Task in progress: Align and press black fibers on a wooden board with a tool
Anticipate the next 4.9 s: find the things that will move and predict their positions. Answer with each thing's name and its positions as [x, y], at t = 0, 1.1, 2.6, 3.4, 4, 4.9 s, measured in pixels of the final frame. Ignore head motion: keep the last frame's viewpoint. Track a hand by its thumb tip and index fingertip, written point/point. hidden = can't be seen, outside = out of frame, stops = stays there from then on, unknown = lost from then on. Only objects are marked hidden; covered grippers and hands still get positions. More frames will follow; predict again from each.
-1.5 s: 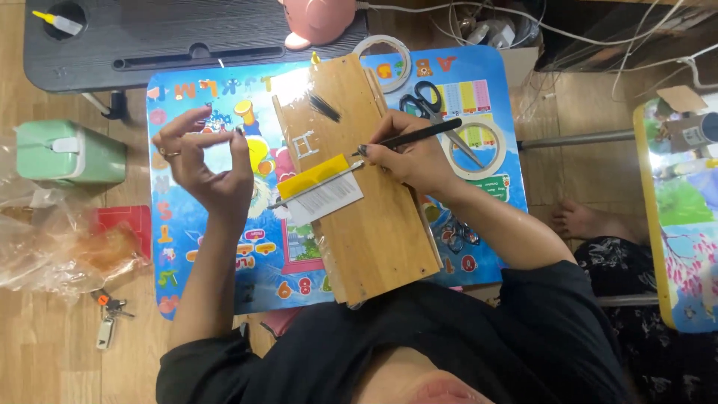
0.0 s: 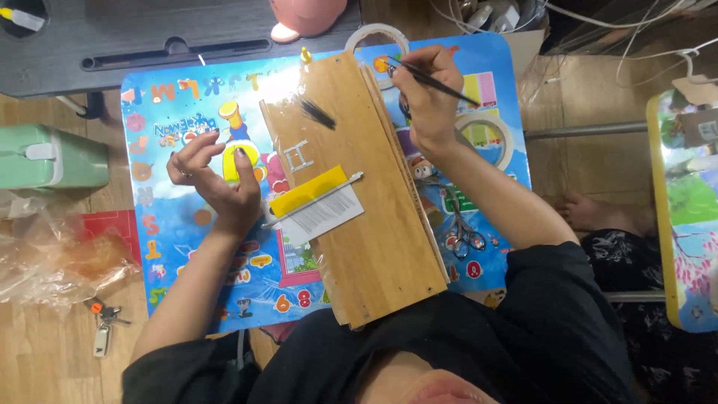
black tweezers: [433, 83] [388, 115] [384, 119] stops
left hand: [232, 156]/[220, 152] [217, 179]/[258, 182] [236, 168]/[243, 168] [232, 152]/[237, 148] [235, 167]/[246, 168] [234, 160]/[229, 168]
right hand: [394, 69]/[406, 67] [338, 133]/[342, 125] [335, 137]/[338, 129] stops

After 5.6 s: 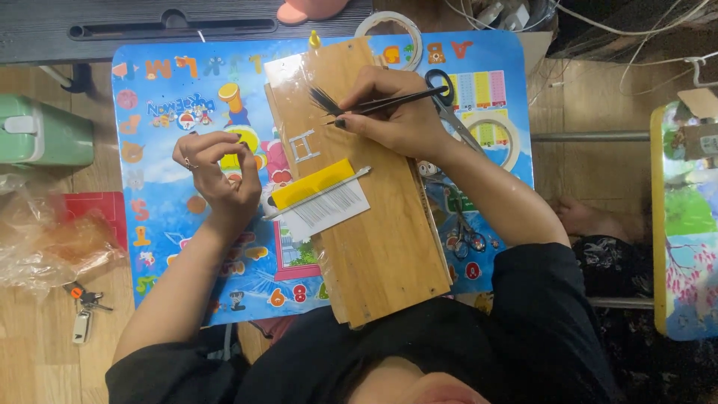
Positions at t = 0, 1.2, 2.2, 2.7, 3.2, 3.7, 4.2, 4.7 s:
left hand: [239, 148]/[236, 150] [246, 140]/[245, 145] [250, 145]/[251, 150] [257, 142]/[251, 143] [257, 143]/[250, 147] [250, 150]/[246, 145] [252, 148]/[247, 147] [269, 154]/[266, 154]

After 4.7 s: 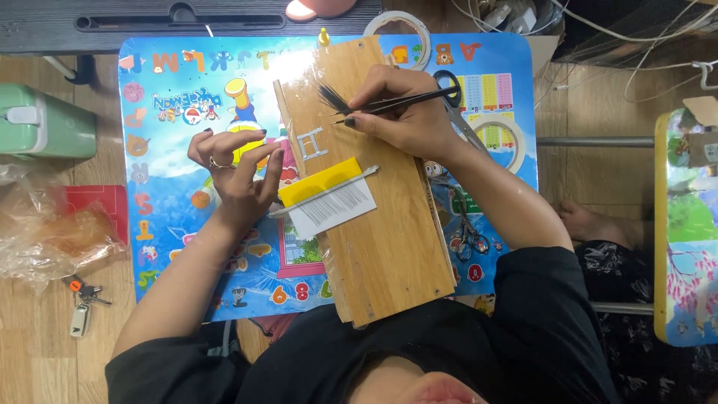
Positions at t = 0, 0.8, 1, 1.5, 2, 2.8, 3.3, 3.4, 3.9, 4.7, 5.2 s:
black tweezers: [398, 103] [399, 104] [399, 106] [400, 113] [398, 113] [403, 114] [414, 115] [418, 116] [422, 98] [424, 107] [445, 94]
left hand: [276, 148]/[273, 147] [280, 146]/[275, 148] [283, 148]/[281, 161] [314, 219]/[293, 179] [306, 242]/[290, 183] [326, 245]/[296, 192] [330, 243]/[296, 195] [330, 244]/[297, 196] [333, 250]/[300, 200] [336, 250]/[302, 201] [338, 249]/[305, 204]
right hand: [348, 116]/[351, 108] [348, 116]/[351, 109] [348, 118]/[352, 110] [348, 124]/[354, 116] [347, 125]/[353, 116] [352, 126]/[355, 119] [359, 136]/[366, 122] [361, 134]/[367, 125] [370, 107]/[378, 103] [375, 112]/[383, 110] [387, 103]/[398, 101]

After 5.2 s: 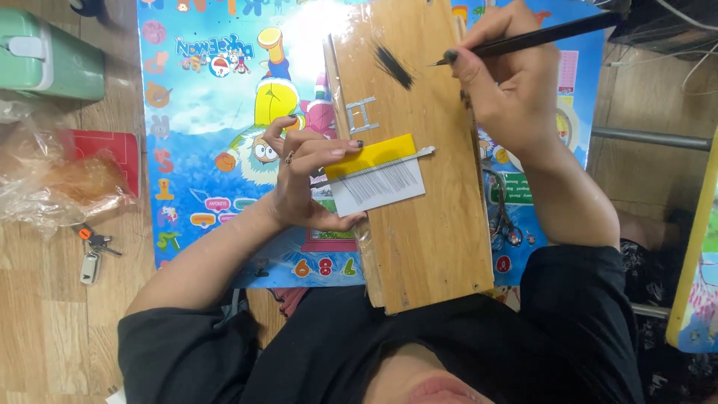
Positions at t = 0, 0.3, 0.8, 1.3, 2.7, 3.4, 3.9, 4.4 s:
black tweezers: [525, 42] [486, 75] [473, 78] [477, 76] [544, 132] [542, 182] [536, 184] [535, 186]
left hand: [367, 212]/[339, 158] [368, 219]/[339, 164] [369, 227]/[341, 169] [370, 225]/[340, 169] [375, 226]/[335, 164] [426, 193]/[388, 168] [427, 193]/[390, 174] [431, 195]/[393, 172]
right hand: [451, 48]/[464, 46] [413, 99]/[425, 96] [406, 108]/[415, 103] [411, 109]/[419, 106] [478, 136]/[486, 138] [486, 186]/[487, 172] [490, 190]/[502, 172] [485, 192]/[499, 177]

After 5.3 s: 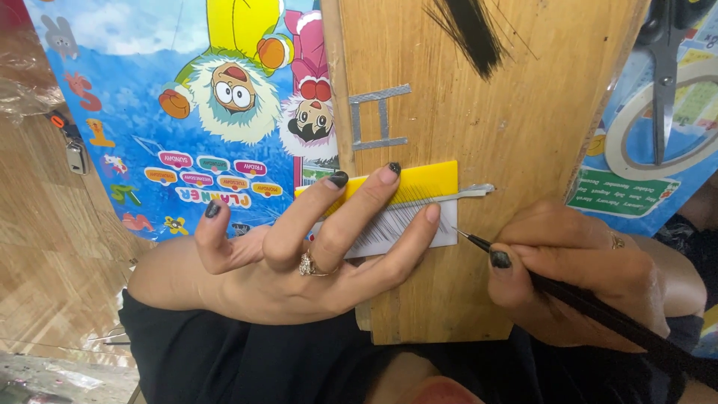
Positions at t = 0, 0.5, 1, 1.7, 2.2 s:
black tweezers: [586, 304] [585, 306] [584, 314] [575, 284] outside
left hand: [422, 216]/[429, 204] [419, 223]/[428, 204] [417, 234]/[425, 211] [410, 266]/[370, 229] [403, 281]/[354, 222]
right hand: [502, 261]/[512, 260] [499, 263]/[502, 266] [500, 266]/[517, 264] [494, 248]/[524, 239] [571, 102]/[616, 95]

